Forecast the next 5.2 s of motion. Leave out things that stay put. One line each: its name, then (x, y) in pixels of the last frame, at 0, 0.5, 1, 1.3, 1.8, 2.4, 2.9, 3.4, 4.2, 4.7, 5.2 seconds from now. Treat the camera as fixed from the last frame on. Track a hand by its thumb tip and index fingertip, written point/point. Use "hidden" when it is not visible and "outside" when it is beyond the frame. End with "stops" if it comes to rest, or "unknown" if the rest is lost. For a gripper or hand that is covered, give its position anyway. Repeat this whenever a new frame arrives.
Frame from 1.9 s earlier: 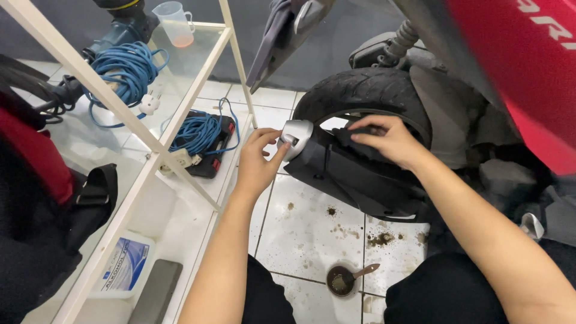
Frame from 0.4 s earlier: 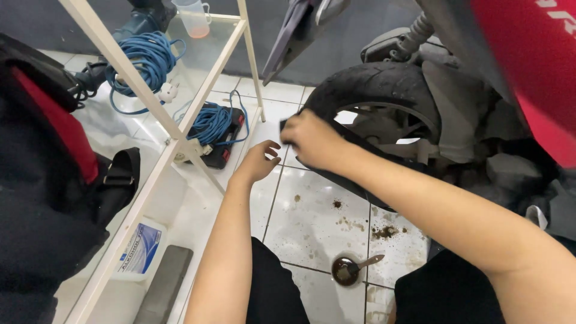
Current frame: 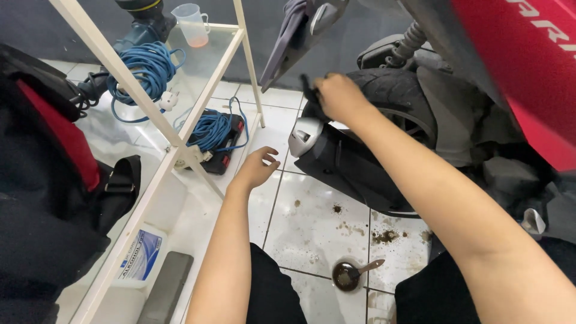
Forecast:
black cloth: (313, 97) (321, 97) (304, 129) (299, 136) (315, 111) (308, 119) (298, 130) (301, 142) (344, 91) (336, 147) (329, 148)
left hand: (278, 164)/(277, 153) (280, 163)/(277, 154) (282, 164)/(279, 154) (282, 164)/(279, 156) (281, 135)/(281, 135) (266, 121)/(264, 116) (244, 124)/(243, 121) (243, 120)/(243, 112) (293, 132)/(292, 121) (335, 160)/(322, 117) (283, 136)/(291, 110)
right hand: (322, 95)/(317, 89) (321, 92)/(323, 86) (313, 113)/(304, 105) (298, 158)/(303, 122) (307, 120)/(310, 113) (299, 130)/(296, 120) (296, 142)/(292, 132) (298, 150)/(296, 140) (339, 92)/(346, 84) (348, 185)/(329, 164) (329, 168)/(323, 157)

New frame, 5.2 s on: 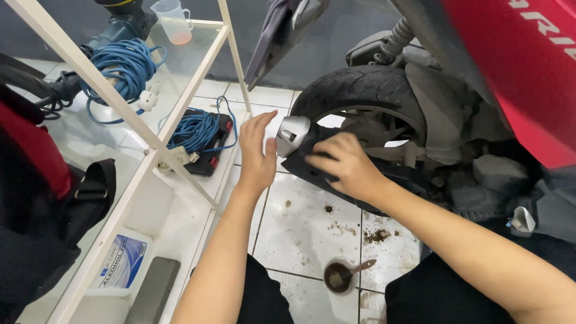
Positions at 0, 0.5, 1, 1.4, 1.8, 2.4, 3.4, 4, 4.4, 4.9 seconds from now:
black cloth: (317, 149) (324, 138) (353, 157) (337, 163) (329, 157) (310, 158) (320, 153) (337, 162) (340, 165) (341, 158)
left hand: (268, 138)/(277, 110) (283, 138)/(282, 144) (301, 151)/(300, 144) (296, 144)/(299, 146) (294, 152)/(295, 145) (288, 145)/(290, 142) (283, 142)/(280, 142) (294, 156)/(292, 156) stops
right hand: (317, 170)/(310, 159) (328, 143)/(318, 124) (344, 155)/(339, 145) (342, 172)/(332, 160) (320, 157)/(317, 153) (301, 156)/(306, 156) (308, 154)/(310, 150) (335, 168)/(335, 165) (333, 168)/(333, 162) (336, 160)/(336, 154)

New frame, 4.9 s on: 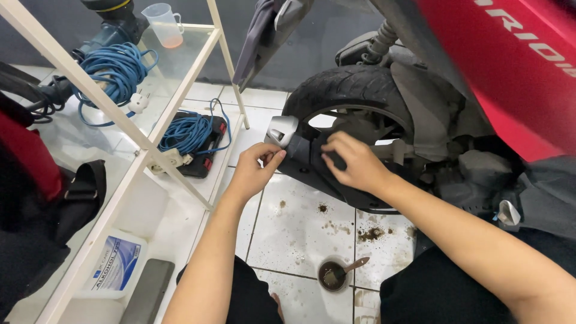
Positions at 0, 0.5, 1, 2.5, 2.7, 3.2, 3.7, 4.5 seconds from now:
black cloth: (329, 155) (334, 148) (292, 154) (326, 153) (322, 151) (296, 151) (295, 149) (292, 153)
left hand: (283, 154)/(283, 153) (283, 152)/(283, 154) (263, 137)/(266, 142) (269, 166)/(275, 153) (275, 164)/(276, 153) (269, 159)/(276, 154) (268, 160)/(274, 153) (258, 148)/(262, 146)
right hand: (325, 157)/(324, 151) (325, 145)/(323, 140) (288, 180)/(281, 173) (326, 171)/(314, 159) (319, 172)/(306, 158) (300, 183)/(283, 171) (298, 187)/(282, 166) (292, 167)/(275, 160)

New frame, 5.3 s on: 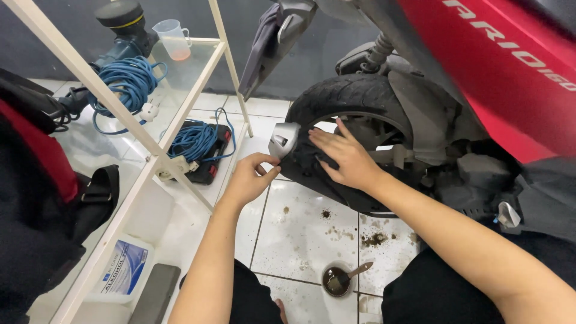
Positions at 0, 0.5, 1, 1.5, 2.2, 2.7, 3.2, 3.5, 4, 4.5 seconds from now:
black cloth: (320, 153) (312, 146) (295, 156) (309, 152) (322, 145) (349, 131) (311, 157) (308, 156) (305, 153) (327, 147)
right hand: (319, 159)/(307, 139) (313, 150)/(309, 137) (291, 167)/(296, 153) (306, 155)/(302, 149) (315, 143)/(311, 138) (354, 113)/(342, 113) (302, 152)/(300, 149) (299, 153)/(298, 152) (295, 149)/(294, 149) (316, 138)/(312, 136)

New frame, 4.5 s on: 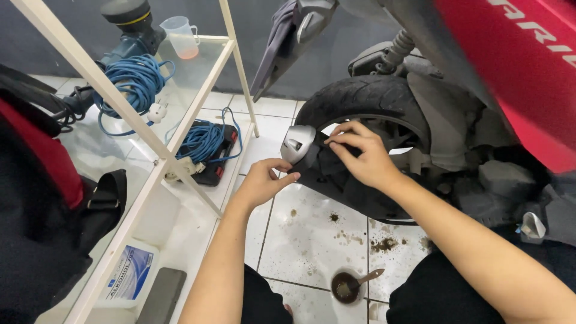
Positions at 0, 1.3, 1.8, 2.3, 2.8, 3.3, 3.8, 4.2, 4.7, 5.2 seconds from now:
black cloth: (344, 153) (326, 156) (328, 152) (331, 149) (325, 152) (334, 148) (339, 156) (338, 171) (336, 177) (317, 169)
left hand: (298, 177)/(291, 168) (298, 178)/(290, 169) (299, 177)/(291, 168) (299, 178)/(291, 169) (299, 178)/(291, 170) (299, 177)/(290, 169) (298, 177)/(290, 169) (306, 172)/(297, 159) (310, 169)/(303, 158) (302, 163)/(301, 157)
right hand: (332, 143)/(328, 142) (324, 159)/(317, 156) (324, 145)/(316, 137) (325, 143)/(320, 138) (317, 149)/(315, 144) (324, 143)/(325, 142) (329, 151)/(325, 149) (330, 169)/(326, 165) (325, 174)/(321, 173) (307, 165)/(304, 165)

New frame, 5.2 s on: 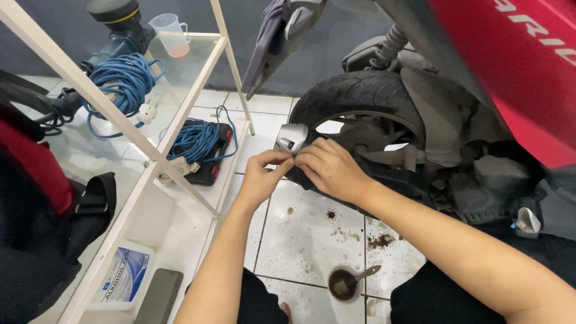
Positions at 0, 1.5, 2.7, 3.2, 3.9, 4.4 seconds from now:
black cloth: (311, 167) (321, 167) (318, 163) (328, 160) (321, 160) (317, 144)
left hand: (296, 161)/(294, 155) (295, 166)/(290, 161) (290, 184)/(285, 169) (292, 180)/(282, 167) stops
right hand: (300, 163)/(297, 163) (317, 164)/(312, 164) (311, 156)/(306, 157) (320, 150)/(317, 152) (315, 151)/(311, 151) (310, 140)/(306, 135)

